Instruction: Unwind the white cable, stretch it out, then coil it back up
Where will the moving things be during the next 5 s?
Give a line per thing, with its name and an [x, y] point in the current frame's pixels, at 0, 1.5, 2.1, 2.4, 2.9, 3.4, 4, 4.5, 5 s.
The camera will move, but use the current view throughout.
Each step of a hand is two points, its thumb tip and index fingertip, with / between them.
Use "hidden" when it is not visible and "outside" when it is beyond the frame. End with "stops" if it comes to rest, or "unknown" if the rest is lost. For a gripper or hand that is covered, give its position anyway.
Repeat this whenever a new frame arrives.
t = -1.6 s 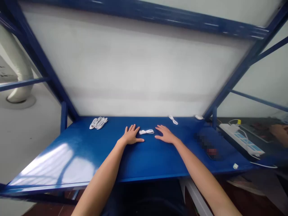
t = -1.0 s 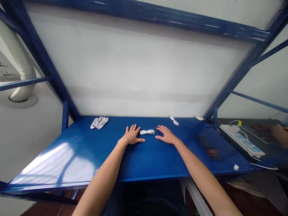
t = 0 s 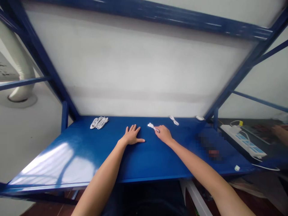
tied white cable bundle: [153, 127] [168, 120] stops
white cable: hidden [111, 122] [151, 134] [150, 138] [150, 137] [151, 137] [148, 137] stops
right hand: [157, 130]/[154, 129] [166, 128]/[166, 126] [161, 130]/[160, 132] [157, 135]/[155, 131] [154, 139]/[151, 139] [154, 138]/[152, 139] [152, 136]/[156, 139] [150, 139]/[147, 141] [154, 136]/[151, 138]

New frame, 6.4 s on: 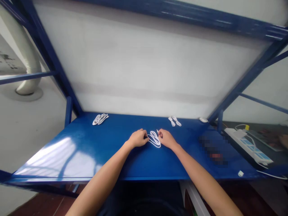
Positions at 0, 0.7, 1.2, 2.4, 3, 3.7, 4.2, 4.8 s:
white cable: [154, 139] [145, 133] [141, 130] [141, 130] [147, 129] [143, 136] [145, 137] [150, 134]
left hand: [148, 138]/[146, 137] [118, 132]/[118, 133] [96, 137]/[97, 139] [100, 132]/[102, 129] [139, 142]/[139, 133] [121, 146]/[125, 138] [134, 139]/[134, 139] [149, 132]/[150, 136]
right hand: [161, 136]/[158, 136] [170, 130]/[169, 130] [171, 130]/[169, 130] [174, 132]/[175, 135] [174, 132]/[175, 135] [175, 132]/[176, 134] [160, 137]/[161, 139] [153, 138]/[154, 142]

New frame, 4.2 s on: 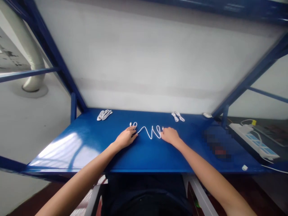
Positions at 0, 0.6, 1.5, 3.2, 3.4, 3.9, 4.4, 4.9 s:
white cable: [148, 132] [154, 129] [156, 129] [155, 131] [153, 131] [153, 131] [156, 132] [153, 132]
left hand: [138, 134]/[138, 134] [153, 127]/[153, 131] [155, 135]/[156, 134] [152, 131]/[154, 134] [152, 131]/[153, 134] [153, 132]/[153, 134] [155, 131]/[152, 133] [152, 126]/[150, 131]
right hand: [163, 132]/[164, 134] [157, 133]/[157, 137] [158, 125]/[157, 125] [155, 132]/[153, 131] [156, 132]/[155, 132] [156, 133]/[154, 133] [155, 135]/[156, 135] [152, 124]/[152, 132]

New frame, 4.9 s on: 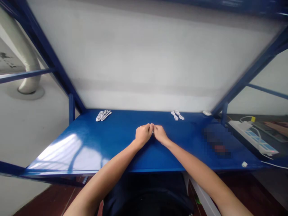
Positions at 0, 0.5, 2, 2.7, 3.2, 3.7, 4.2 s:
white cable: [153, 131] [158, 132] [157, 129] [157, 129] [157, 126] stops
left hand: [152, 125]/[149, 131] [158, 135]/[154, 134] [156, 131]/[153, 135] [156, 131]/[153, 135] [155, 129]/[154, 133] [155, 127]/[156, 133] [153, 127]/[154, 128]
right hand: [151, 124]/[152, 131] [154, 127]/[158, 132] unknown

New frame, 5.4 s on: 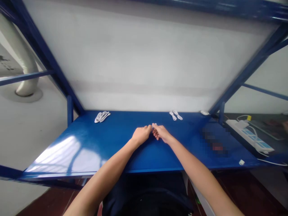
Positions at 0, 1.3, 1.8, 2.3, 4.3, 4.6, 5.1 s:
left hand: [150, 130]/[150, 129] [150, 127]/[151, 131] [151, 126]/[151, 132] [152, 125]/[151, 131] unknown

